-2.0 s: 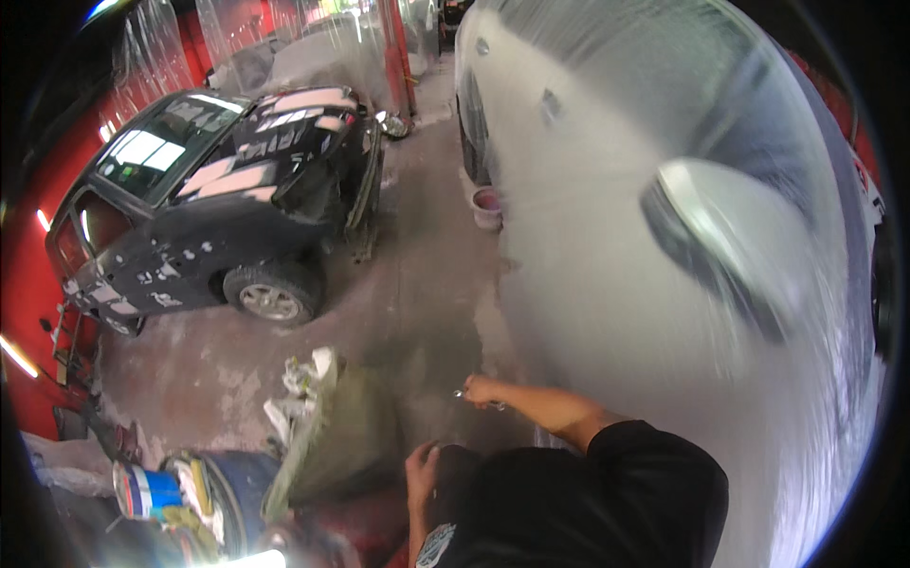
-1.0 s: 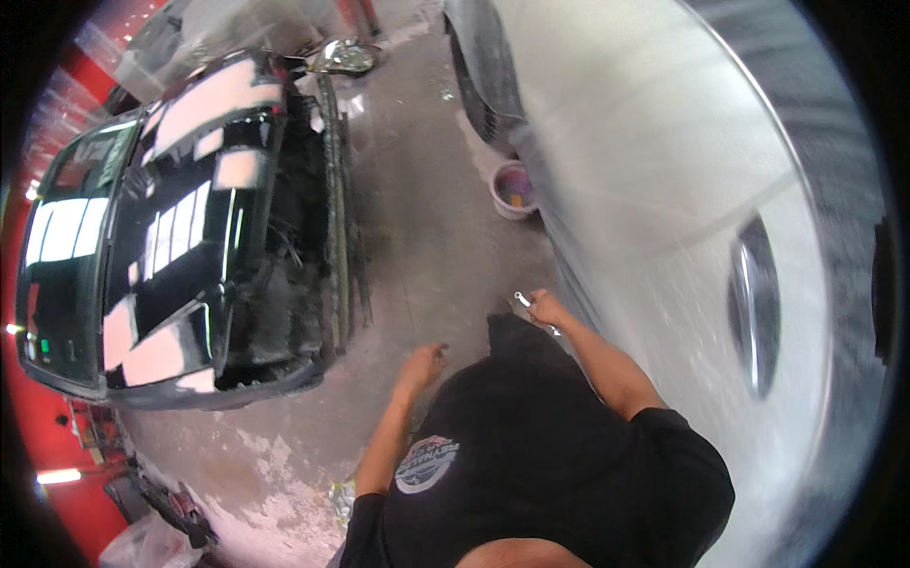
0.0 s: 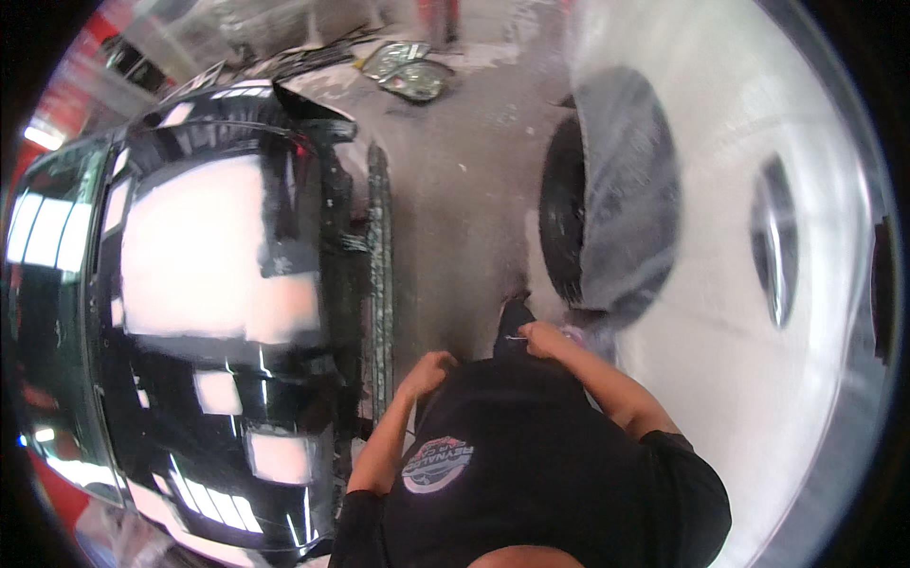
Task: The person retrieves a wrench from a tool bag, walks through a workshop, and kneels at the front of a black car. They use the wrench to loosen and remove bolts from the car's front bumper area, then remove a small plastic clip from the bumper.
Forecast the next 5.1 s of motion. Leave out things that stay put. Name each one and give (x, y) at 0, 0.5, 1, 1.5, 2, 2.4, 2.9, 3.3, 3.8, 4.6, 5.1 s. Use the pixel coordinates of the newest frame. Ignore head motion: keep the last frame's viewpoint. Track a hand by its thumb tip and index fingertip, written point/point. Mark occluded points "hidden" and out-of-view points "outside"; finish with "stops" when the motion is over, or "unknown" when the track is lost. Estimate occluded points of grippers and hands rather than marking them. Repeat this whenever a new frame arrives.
silver combination wrench: (520, 338) (522, 209) (487, 142) (468, 113) (381, 119) (342, 106) (304, 123) hidden hidden (281, 147) (265, 143)
left hand: (443, 374)/(454, 362) (469, 272)/(466, 265) (456, 220)/(455, 215) (481, 157)/(477, 162) (381, 177)/(370, 177) (378, 185)/(367, 182) (346, 170)/(339, 164) (273, 172)/(258, 169) (260, 172)/(246, 173) (254, 172)/(239, 178) (256, 172)/(239, 181)
right hand: (526, 343)/(523, 337) (531, 214)/(525, 214) (497, 142)/(493, 150) (475, 106)/(476, 117) (375, 122)/(370, 128) (345, 106)/(334, 106) (312, 119)/(302, 120) (275, 135)/(271, 139) (279, 146)/(270, 148) (285, 137)/(276, 138) (272, 134)/(269, 134)

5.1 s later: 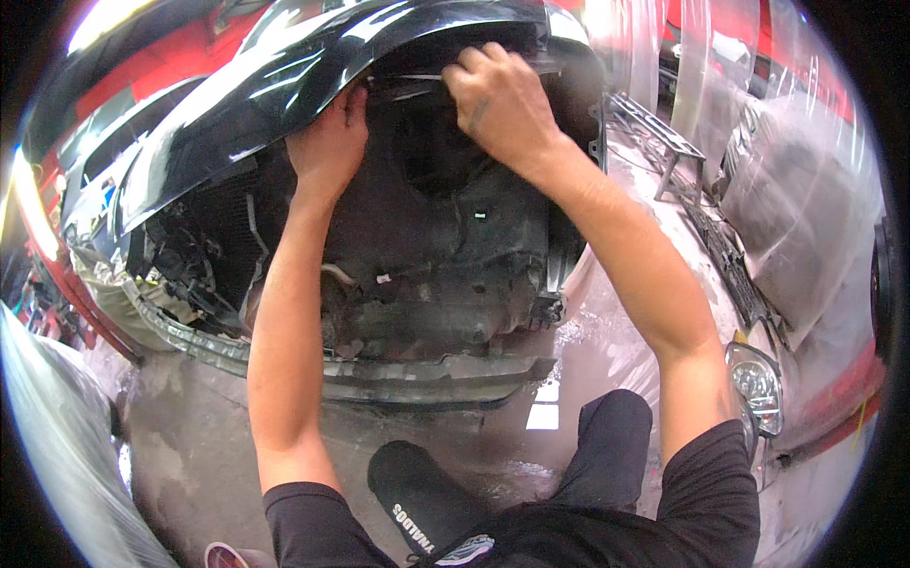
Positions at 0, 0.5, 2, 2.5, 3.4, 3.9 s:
silver combination wrench: (424, 78) (418, 77) (607, 192) (484, 104) (412, 94) hidden
right hand: (460, 93)/(460, 87) (447, 86)/(452, 85) (630, 225)/(628, 217) (525, 126)/(517, 109) (439, 92)/(437, 89) (410, 110)/(413, 106)

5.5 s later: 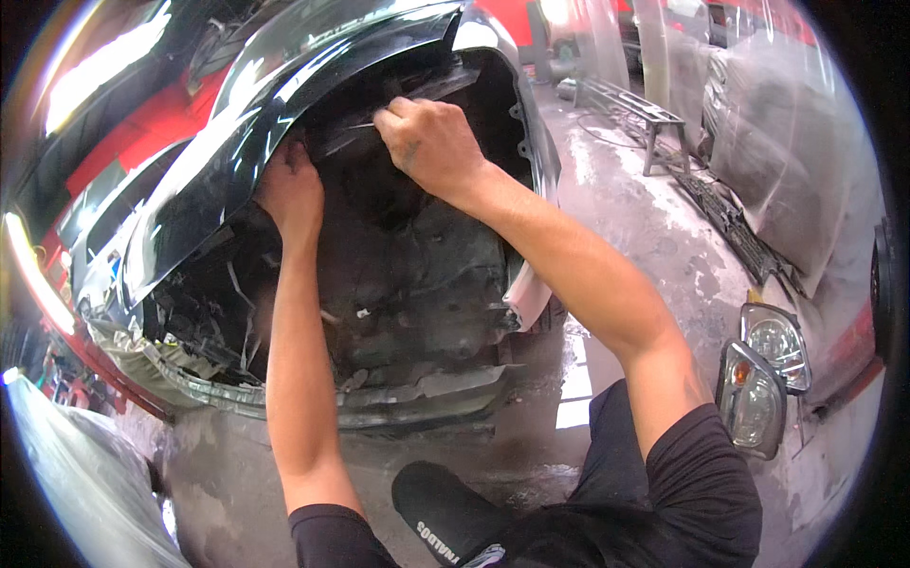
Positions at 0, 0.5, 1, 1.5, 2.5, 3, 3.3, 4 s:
silver combination wrench: (364, 126) (361, 123) (359, 119) (355, 122) (361, 113) (367, 128) (435, 169) (433, 186)
left hand: (297, 145)/(295, 135) (304, 136)/(301, 130) (306, 130)/(295, 125) (308, 125)/(288, 117) (300, 126)/(284, 111) (301, 121)/(283, 109) (299, 116)/(281, 113) (312, 119)/(286, 121)
right hand: (392, 132)/(395, 134) (340, 161)/(337, 151) (399, 118)/(405, 119) (386, 125)/(389, 120) (401, 109)/(407, 110) (414, 133)/(421, 128) (476, 188)/(481, 181) (473, 198)/(479, 189)

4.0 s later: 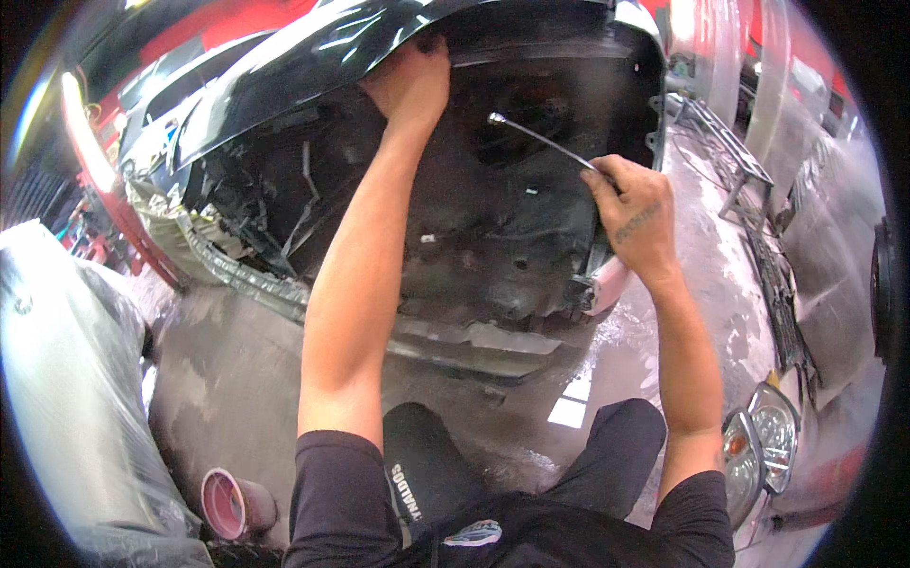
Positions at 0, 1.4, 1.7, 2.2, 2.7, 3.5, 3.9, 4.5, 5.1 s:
silver combination wrench: (552, 145) (558, 130) (533, 127) (405, 88) (386, 95) (402, 86) (408, 83) (513, 154) (505, 157)
small dark bolt: hidden (441, 95) (359, 192) hidden hidden hidden hidden hidden hidden
left hand: (442, 35)/(409, 30) (426, 98)/(432, 100) (344, 192)/(355, 176) (346, 107)/(348, 104) (356, 90)/(361, 90) (354, 89)/(362, 86) (354, 91)/(368, 92) (343, 104)/(339, 87) (293, 102)/(302, 89)
right hand: (589, 173)/(596, 167) (590, 166)/(595, 158) (572, 152)/(565, 133) (466, 102)/(439, 80) (431, 120)/(429, 113) (391, 136)/(394, 134) (466, 93)/(463, 74) (555, 185)/(562, 178) (540, 201)/(546, 194)

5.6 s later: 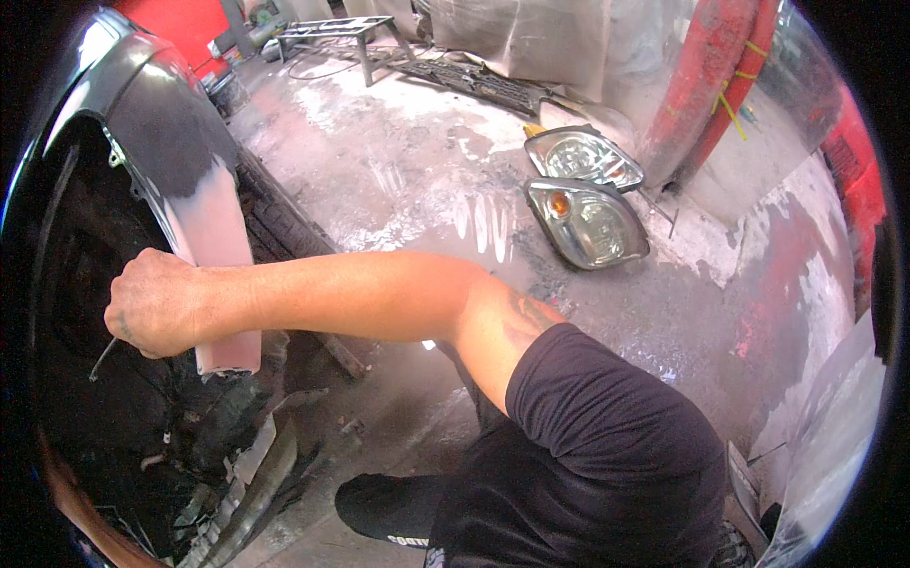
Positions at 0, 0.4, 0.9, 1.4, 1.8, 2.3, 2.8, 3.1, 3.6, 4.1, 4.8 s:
silver combination wrench: (108, 351) (109, 350) (109, 350) (109, 350) (110, 348) (115, 343) (117, 334) stops
right hand: (153, 337)/(153, 325) (153, 338)/(153, 325) (153, 339)/(153, 326) (156, 336)/(155, 324) (156, 332)/(156, 321) (150, 321)/(156, 313) (143, 310)/(150, 299) stops

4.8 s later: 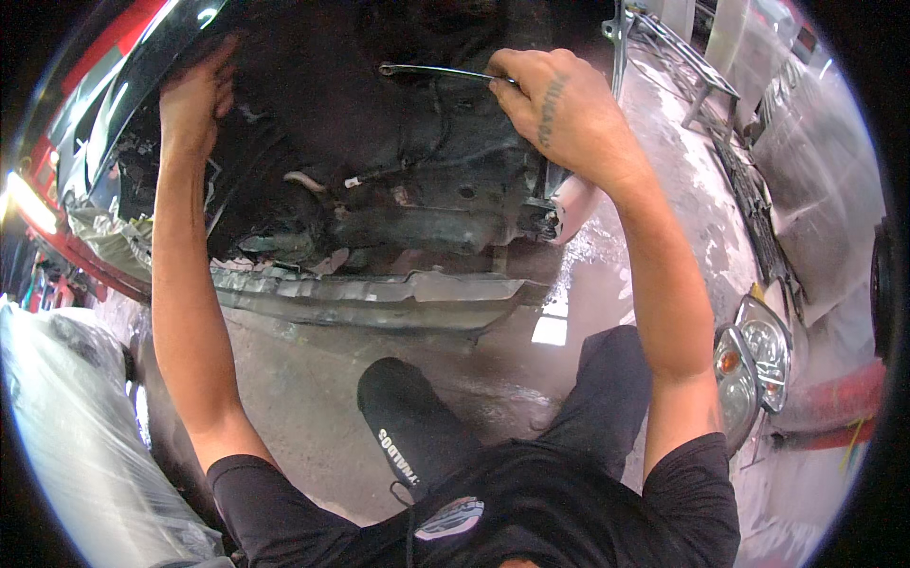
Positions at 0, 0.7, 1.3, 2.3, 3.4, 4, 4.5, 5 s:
silver combination wrench: (445, 71) (448, 70) (447, 70) (448, 71) (451, 58) (498, 4) (494, 20) (493, 30)
left hand: (235, 37)/(233, 46) (221, 46)/(226, 42) (224, 46)/(234, 46) (236, 42)/(234, 49) (228, 35)/(229, 35) (232, 45)/(235, 44) (230, 38)/(225, 32) (218, 63)/(225, 35)
right hand: (501, 84)/(508, 84) (502, 83)/(504, 69) (503, 82)/(505, 68) (501, 85)/(508, 84) (504, 76)/(514, 77) (530, 38)/(523, 32) (522, 46)/(513, 38) (525, 43)/(521, 45)

